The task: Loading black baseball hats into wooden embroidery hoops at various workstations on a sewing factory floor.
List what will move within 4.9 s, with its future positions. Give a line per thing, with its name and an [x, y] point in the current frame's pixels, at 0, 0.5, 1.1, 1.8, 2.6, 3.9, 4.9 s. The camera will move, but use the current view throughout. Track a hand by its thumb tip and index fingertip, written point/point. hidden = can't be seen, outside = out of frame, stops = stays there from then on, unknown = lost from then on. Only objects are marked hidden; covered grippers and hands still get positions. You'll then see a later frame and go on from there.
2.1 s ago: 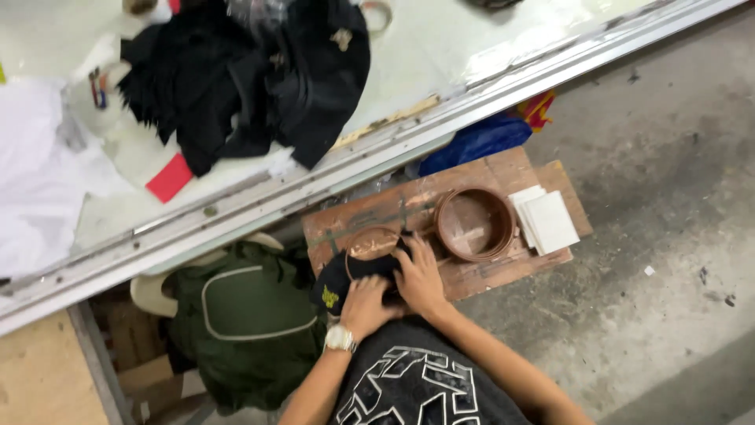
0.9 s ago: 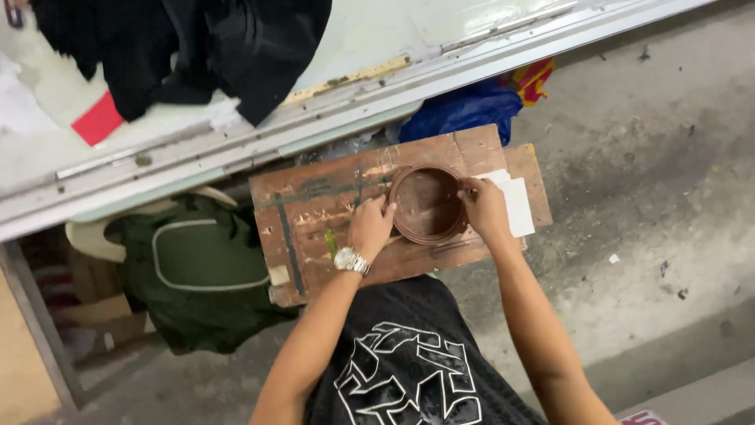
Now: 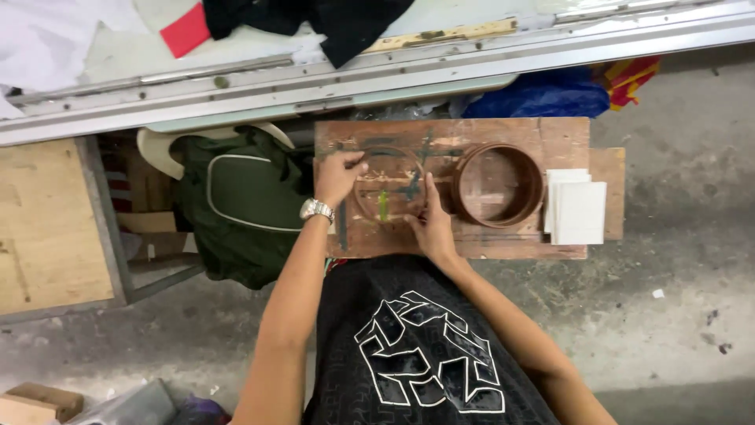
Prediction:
black hat panel with yellow logo: hidden hidden hidden outside [336, 212] [354, 226] [370, 227]
left hand: [366, 166]/[364, 155] [353, 216]/[341, 172] [363, 196]/[353, 159] outside [310, 210]/[295, 184] [355, 263]/[371, 244] [377, 196]/[376, 195]
right hand: [407, 217]/[432, 175] [406, 209]/[420, 181] [410, 208]/[419, 179] [413, 208]/[424, 176] [354, 224]/[359, 212] [385, 221]/[391, 210] [387, 199]/[394, 194]

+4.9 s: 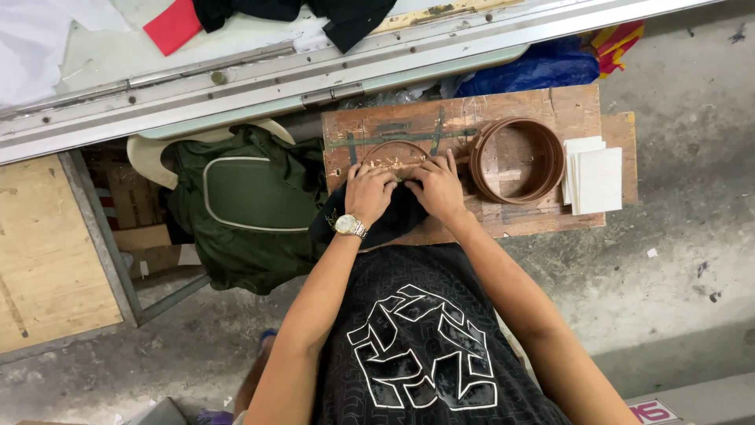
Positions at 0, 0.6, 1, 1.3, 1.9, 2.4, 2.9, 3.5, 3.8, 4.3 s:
black hat panel with yellow logo: [392, 215] [392, 207] [394, 204] [394, 201] [398, 200] [397, 195] [394, 198] [383, 185] [383, 187] [391, 190]
left hand: [396, 183]/[394, 181] [393, 177]/[392, 177] [394, 176]/[393, 171] [387, 206]/[387, 193] [396, 200]/[395, 187] [398, 211]/[395, 189] [383, 197]/[384, 180] [408, 236]/[394, 218] [396, 219]/[394, 214] [400, 221]/[398, 217]
right hand: [407, 184]/[413, 179] [408, 177]/[413, 175] [404, 174]/[412, 171] [409, 199]/[408, 189] [417, 196]/[414, 183] [410, 212]/[409, 175] [414, 206]/[408, 183] [409, 213]/[406, 185] [412, 212]/[408, 184] [439, 190]/[444, 182]

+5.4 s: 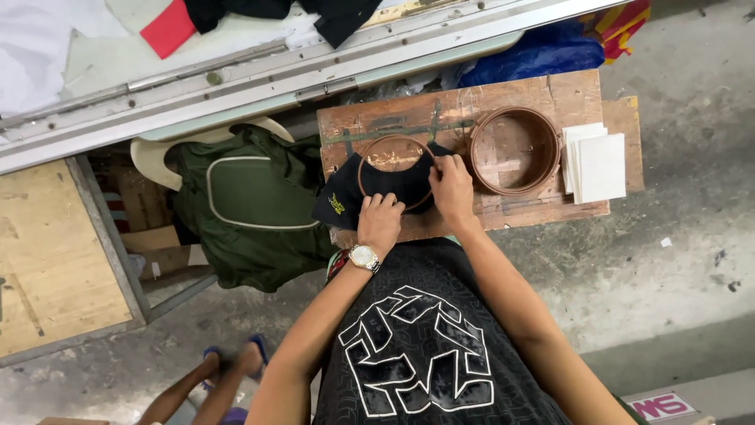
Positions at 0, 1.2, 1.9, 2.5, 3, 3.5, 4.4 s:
black hat panel with yellow logo: [389, 187] [391, 190] [394, 191] [393, 187] [395, 195] [392, 194] [479, 39]
brown outer embroidery hoop: [395, 175] [395, 176] [398, 181] [399, 175] [397, 180] [394, 173] [496, 15]
brown inner embroidery hoop: [396, 172] [394, 175] [397, 179] [399, 173] [397, 179] [394, 173] [495, 15]
left hand: [399, 213]/[400, 213] [375, 191]/[370, 142] [375, 162]/[378, 149] [377, 183]/[379, 143] [392, 173]/[385, 173] [390, 172]/[381, 170] [454, 212]/[464, 196]
right hand: [433, 170]/[437, 163] [432, 193]/[425, 144] [432, 199]/[417, 147] [421, 167]/[429, 140] [424, 156]/[435, 156] [403, 176]/[408, 169] [535, 63]/[529, 90]

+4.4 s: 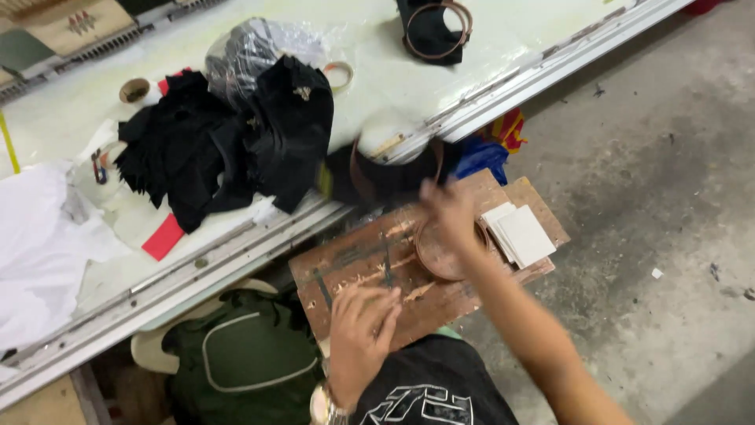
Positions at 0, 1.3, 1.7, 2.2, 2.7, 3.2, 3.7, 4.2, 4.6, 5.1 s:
black hat panel with yellow logo: [389, 177] hidden hidden hidden [442, 17] [442, 17] [442, 17] hidden hidden hidden
brown outer embroidery hoop: [396, 159] hidden hidden hidden [453, 19] [453, 19] [453, 19] hidden hidden hidden
brown inner embroidery hoop: [396, 159] hidden hidden hidden [453, 19] [453, 19] [453, 19] hidden hidden hidden
brown outer embroidery hoop: [448, 246] [405, 265] [358, 290] [365, 289] [368, 292] [367, 292] [363, 289] stops
black hat panel with yellow logo: hidden hidden hidden hidden [292, 132] [296, 112] [360, 288] [328, 326] [353, 333] [372, 330]
left hand: [398, 306]/[401, 291] [378, 241]/[380, 231] [330, 283]/[318, 264] [353, 323]/[329, 291] [323, 184]/[317, 180] [307, 132]/[310, 132] [319, 288]/[331, 288] [305, 341]/[291, 329] [308, 362]/[276, 352] [369, 303]/[363, 300]
right hand: [424, 185]/[429, 201] [448, 270]/[448, 228] [378, 311]/[390, 267] [398, 298]/[401, 275] [399, 298]/[396, 270] [398, 296]/[396, 267] [364, 267]/[362, 254] [363, 329]/[364, 316] [378, 324]/[380, 311] [375, 303]/[379, 294]

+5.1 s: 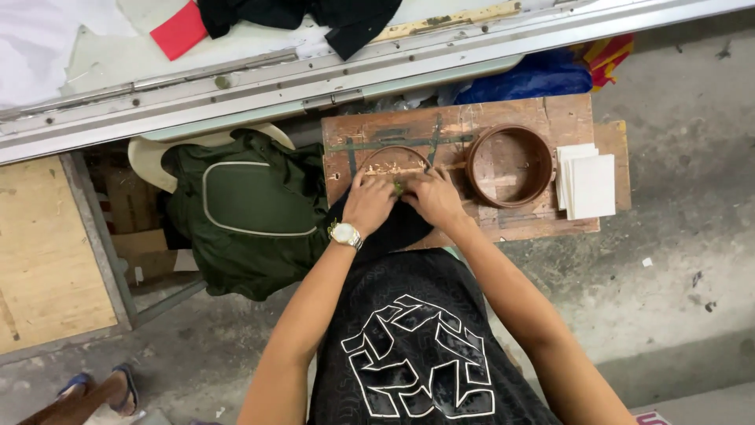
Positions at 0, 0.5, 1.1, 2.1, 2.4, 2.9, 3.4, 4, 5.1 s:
black hat panel with yellow logo: [392, 226] [391, 214] [389, 206] [381, 200] [397, 196] [401, 195] [394, 201] [386, 202] [384, 191]
left hand: [397, 198]/[391, 194] [392, 182]/[390, 181] [381, 181]/[369, 163] [338, 197]/[325, 171] [400, 200]/[400, 193] [401, 207]/[394, 191] [388, 212]/[388, 189] [369, 201]/[368, 200] [394, 225]/[396, 216]
right hand: [404, 200]/[411, 194] [406, 185]/[411, 179] [407, 184]/[409, 172] [404, 214]/[398, 188] [414, 232]/[409, 216] [408, 227]/[412, 226] [410, 214]/[404, 190] [403, 207]/[400, 189] [409, 217]/[401, 188]

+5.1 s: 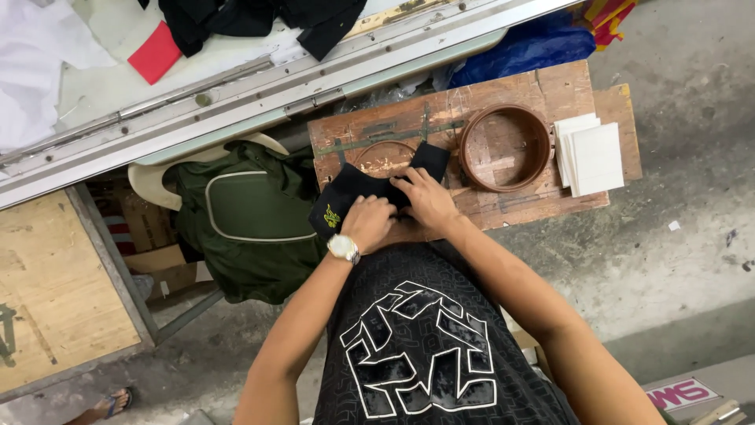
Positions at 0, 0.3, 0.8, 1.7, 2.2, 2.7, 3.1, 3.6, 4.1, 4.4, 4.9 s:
brown outer embroidery hoop: [387, 174] [387, 174] [387, 174] [387, 174] [387, 174] [389, 178] [391, 180] [394, 184] [396, 187] [392, 179] [386, 178]
black hat panel with yellow logo: [377, 189] [377, 188] [380, 190] [381, 190] [381, 189] [385, 192] stops
brown inner embroidery hoop: hidden [503, 148] [500, 145] [390, 176] [389, 175] [388, 178] [390, 178] [393, 182] [395, 186] [391, 178] [386, 178]
left hand: [392, 222]/[393, 213] [394, 217]/[393, 210] [394, 218]/[395, 214] [395, 219]/[399, 214] [396, 220]/[396, 218] [359, 191]/[349, 167] [364, 197]/[364, 148] [370, 168]/[375, 154] [374, 168]/[374, 164] [378, 177]/[375, 166] [380, 177]/[372, 179]
right hand: [406, 212]/[394, 184] [412, 210]/[398, 185] [514, 145]/[525, 132] [428, 167]/[431, 162] [408, 215]/[424, 155] [414, 210]/[424, 154] [430, 186]/[415, 143] [423, 172]/[411, 144] [424, 187]/[412, 152] [397, 177]/[402, 162] [396, 175]/[406, 173]

